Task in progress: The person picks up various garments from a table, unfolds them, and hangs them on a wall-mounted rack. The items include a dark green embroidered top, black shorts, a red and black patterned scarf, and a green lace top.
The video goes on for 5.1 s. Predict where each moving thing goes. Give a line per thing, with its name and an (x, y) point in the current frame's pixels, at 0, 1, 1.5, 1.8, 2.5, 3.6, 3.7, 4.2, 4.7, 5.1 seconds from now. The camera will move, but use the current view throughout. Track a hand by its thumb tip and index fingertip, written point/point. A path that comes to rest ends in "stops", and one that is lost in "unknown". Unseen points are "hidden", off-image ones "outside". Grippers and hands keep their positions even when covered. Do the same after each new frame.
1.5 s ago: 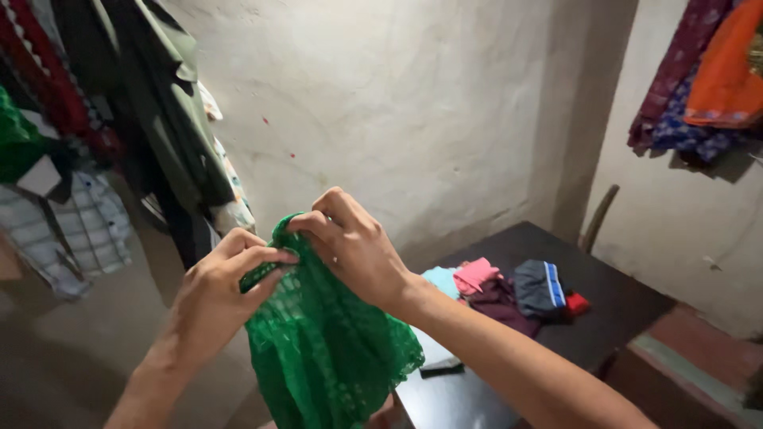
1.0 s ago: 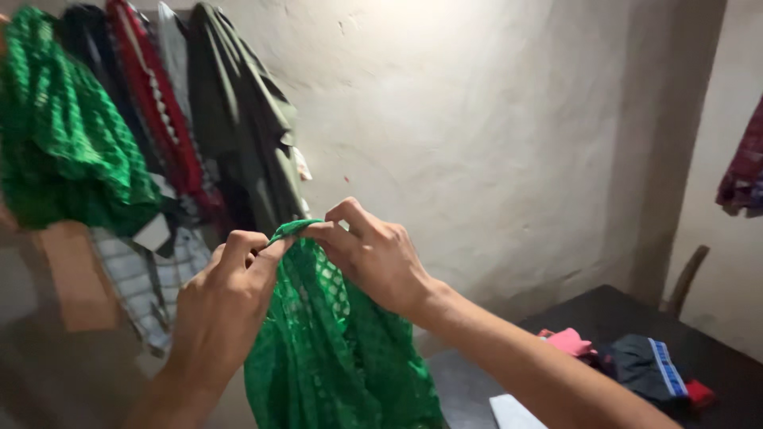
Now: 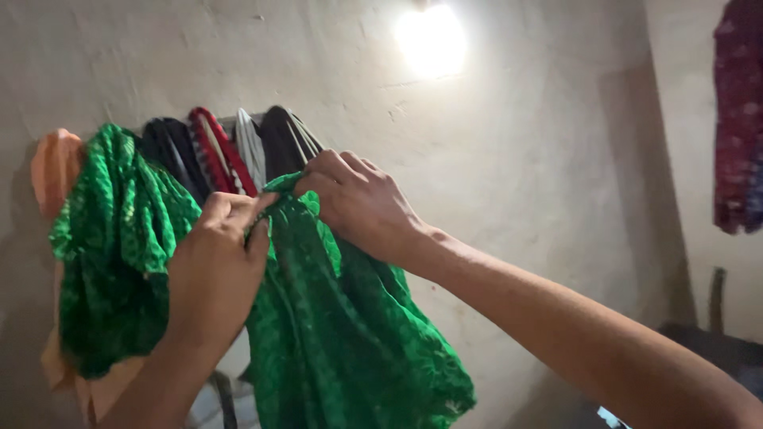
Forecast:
green lace top: (343, 316) (262, 216) (252, 206) (249, 196) (254, 190) (279, 196) (281, 203) (281, 203) hidden hidden
left hand: (267, 225)/(274, 196) (218, 135)/(220, 128) (215, 122)/(217, 122) (224, 109)/(227, 111) (228, 123)/(221, 120) (268, 104)/(264, 91) (286, 125)/(286, 109) (331, 181)/(305, 162) (382, 245)/(347, 215) (486, 287)/(445, 241)
right hand: (318, 210)/(304, 192) (255, 133)/(248, 121) (237, 117)/(232, 107) (251, 111)/(243, 99) (250, 122)/(248, 99) (266, 125)/(274, 99) (272, 151)/(284, 120) (311, 212)/(308, 181) (390, 254)/(388, 209) (490, 304)/(478, 243)

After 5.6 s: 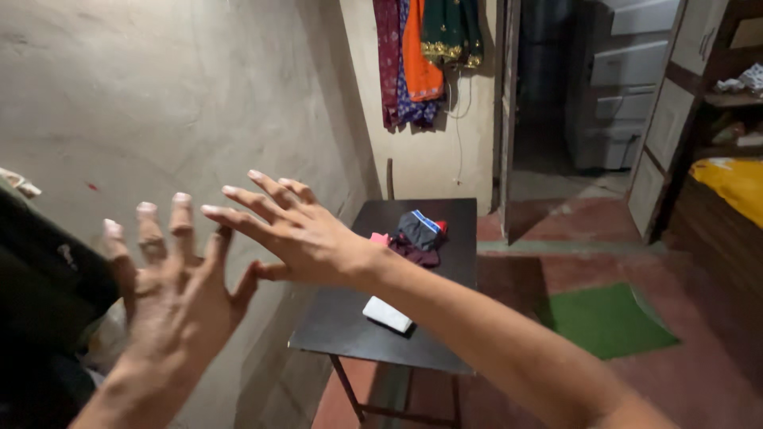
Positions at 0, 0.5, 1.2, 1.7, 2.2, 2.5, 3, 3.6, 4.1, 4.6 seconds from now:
left hand: (254, 267)/(222, 213) (279, 366)/(235, 317) (448, 330)/(414, 305) (464, 293)/(440, 277) (456, 264)/(437, 258) (458, 253)/(443, 248) (440, 251)/(418, 245) (423, 271)/(403, 263) (430, 281)/(413, 273) (423, 283)/(415, 270)
right hand: (251, 276)/(211, 210) (282, 365)/(243, 319) (451, 319)/(428, 295) (470, 296)/(448, 268) (465, 260)/(448, 244) (471, 247)/(455, 230) (454, 239)/(432, 224) (435, 276)/(409, 256) (447, 286)/(428, 282) (441, 280)/(432, 272)

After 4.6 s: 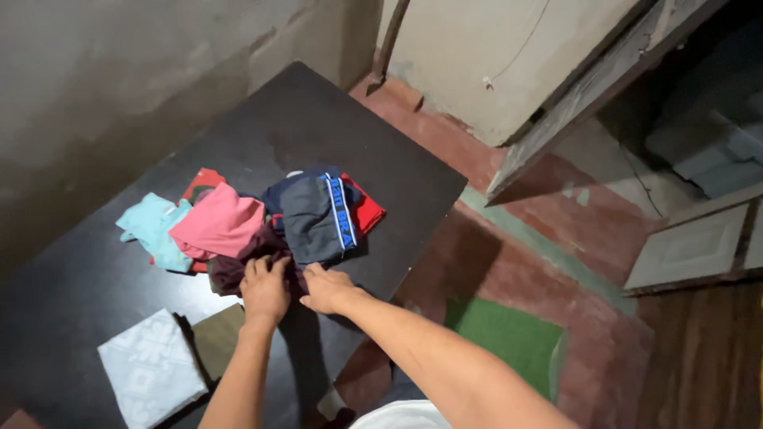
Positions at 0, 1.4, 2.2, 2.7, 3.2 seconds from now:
grey briefs with blue waistband: (317, 218) (313, 214) (289, 234) (279, 252) (273, 268)
left hand: (282, 281)/(285, 254) (297, 267)/(287, 240) (282, 254)/(266, 244) (267, 256)/(238, 238) (288, 247)/(257, 216)
right hand: (302, 304)/(308, 270) (301, 265)/(301, 254) (276, 242)/(279, 238) (279, 262)/(276, 241) (293, 254)/(285, 225)

